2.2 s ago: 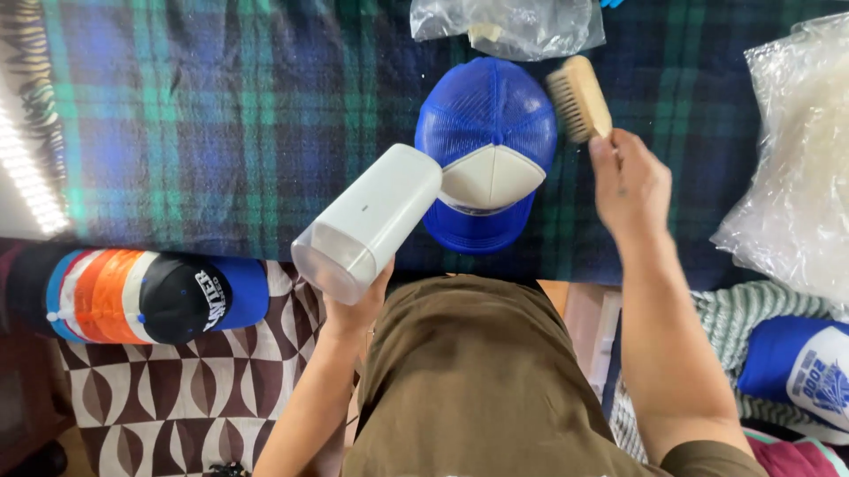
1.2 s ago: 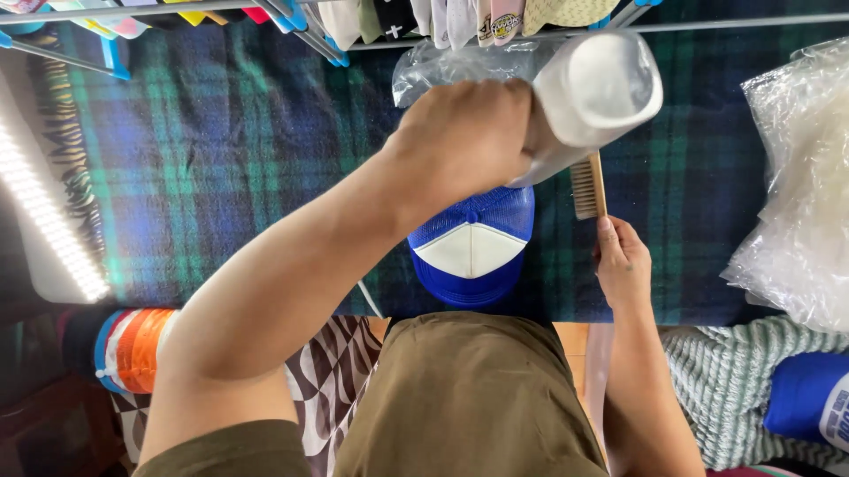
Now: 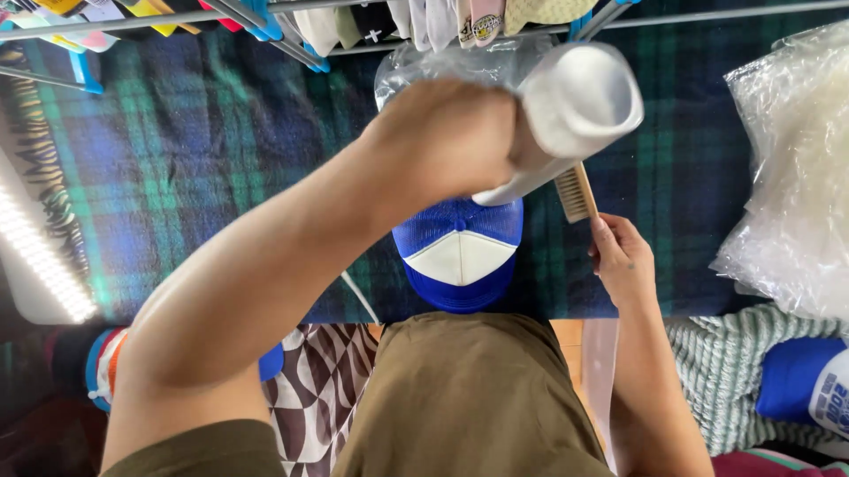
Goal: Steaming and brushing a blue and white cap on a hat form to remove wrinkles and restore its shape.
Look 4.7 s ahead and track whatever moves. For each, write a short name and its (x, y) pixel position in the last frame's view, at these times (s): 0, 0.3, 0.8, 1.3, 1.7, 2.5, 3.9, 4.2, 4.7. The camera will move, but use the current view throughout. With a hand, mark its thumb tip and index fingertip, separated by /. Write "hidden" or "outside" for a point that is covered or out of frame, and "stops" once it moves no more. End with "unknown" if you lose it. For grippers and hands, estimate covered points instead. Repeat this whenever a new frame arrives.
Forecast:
white handheld garment steamer: (564, 122) (587, 112) (562, 72) (654, 169) (623, 131) (587, 288) (490, 329) (410, 316) (540, 313)
wooden bristle brush: (578, 199) (589, 211) (545, 200) (583, 233) (589, 212) (587, 225) stops
blue and white mesh cap: (459, 241) (459, 241) (459, 241) (459, 241) (459, 241) (450, 243) (469, 209) (470, 210) (465, 214)
left hand: (482, 159)/(479, 154) (544, 126)/(552, 86) (502, 97)/(503, 73) (595, 197)/(596, 172) (570, 196)/(540, 159) (411, 270)/(395, 236) (408, 261)/(421, 257) (393, 268)/(413, 267) (409, 268)/(417, 265)
right hand: (596, 221)/(587, 222) (604, 243)/(593, 240) (554, 230)/(545, 239) (581, 246)/(578, 250) (584, 225)/(596, 219) (565, 331)/(565, 316) (505, 356)/(513, 335) (444, 347)/(457, 332) (562, 342)/(563, 325)

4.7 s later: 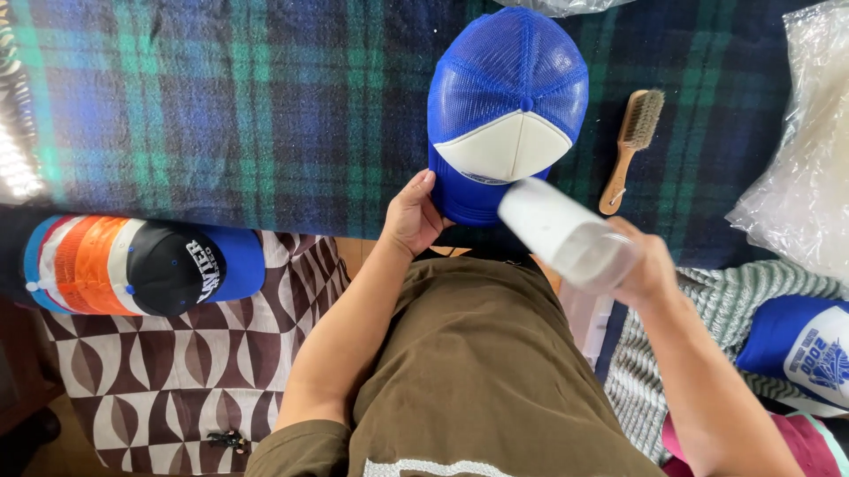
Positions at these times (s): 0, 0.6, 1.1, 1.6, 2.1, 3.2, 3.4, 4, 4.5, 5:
white handheld garment steamer: (566, 236) (501, 244) (507, 241) (757, 224) (414, 81) (341, 64) (341, 37) (328, 17) stops
blue and white mesh cap: (507, 117) (509, 119) (506, 121) (511, 119) (511, 119) (511, 119) (511, 119) (511, 121) (519, 108) (534, 118)
left hand: (433, 173)/(443, 171) (431, 173)/(445, 169) (414, 163)/(443, 169) (417, 195)/(421, 184) (420, 222)/(378, 140) (361, 121)/(334, 107) (368, 124)/(338, 88) (426, 103)/(427, 92) (433, 99)/(425, 47) (443, 96)/(442, 46)
right hand: (586, 267)/(590, 249) (528, 284)/(532, 253) (535, 278)/(537, 251) (658, 251)/(639, 255) (424, 225)/(418, 204) (602, 179)/(599, 165) (609, 148)/(606, 136) (589, 103)/(586, 83) (603, 98)/(615, 55) (620, 154)/(640, 69)

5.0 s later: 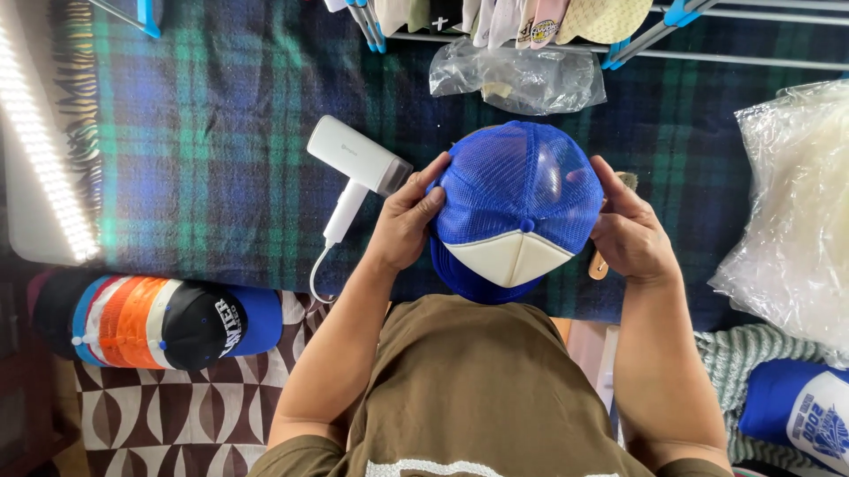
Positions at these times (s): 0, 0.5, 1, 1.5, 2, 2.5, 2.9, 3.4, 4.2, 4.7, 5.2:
blue and white mesh cap: (515, 209) (512, 210) (518, 252) (508, 246) (518, 245) (498, 252) (506, 261) (514, 247) (512, 212) (509, 232) (508, 235)
left hand: (441, 192)/(440, 155) (441, 209)/(441, 172) (422, 214)/(425, 226) (430, 195)/(460, 173) (423, 186)/(454, 171) (512, 185)/(522, 187) (516, 180)/(525, 193) (438, 184)/(447, 137) (433, 193)/(444, 186) stops
right hand: (594, 233)/(603, 166) (594, 216)/(591, 173) (623, 218)/(618, 224) (599, 190)/(596, 200) (617, 205)/(563, 180) (583, 210)/(552, 197) (570, 221)/(555, 184) (612, 169)/(580, 168) (606, 191)/(573, 175) (608, 204)/(571, 190) (598, 207)/(566, 196)

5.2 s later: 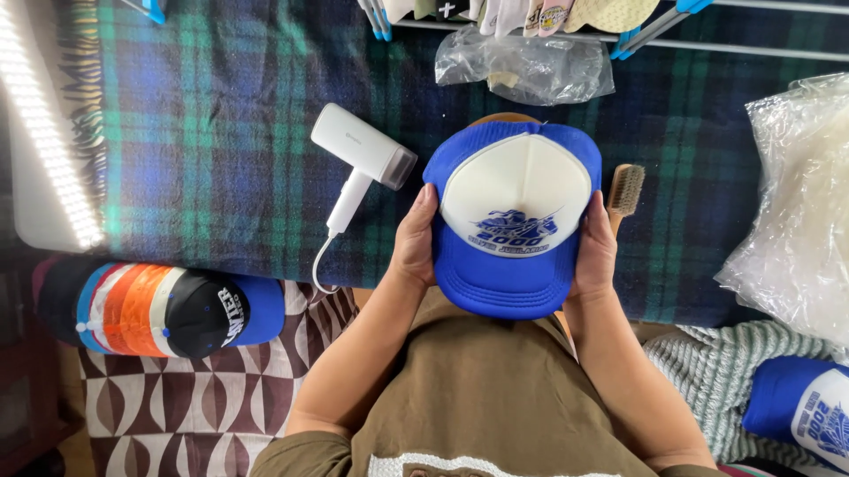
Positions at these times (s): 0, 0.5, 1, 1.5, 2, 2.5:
blue and white mesh cap: (511, 219) (508, 212) (545, 170) (514, 215) (531, 210) (546, 200)
left hand: (432, 180)/(448, 173) (428, 182)/(439, 178) (375, 229)/(436, 172) (429, 202)/(434, 164) (469, 218)/(408, 170) (455, 228)/(413, 177)
right hand: (602, 192)/(570, 181) (584, 195)/(567, 179) (469, 291)/(459, 263) (551, 221)/(571, 202) (610, 204)/(633, 196) (584, 214)/(601, 198)

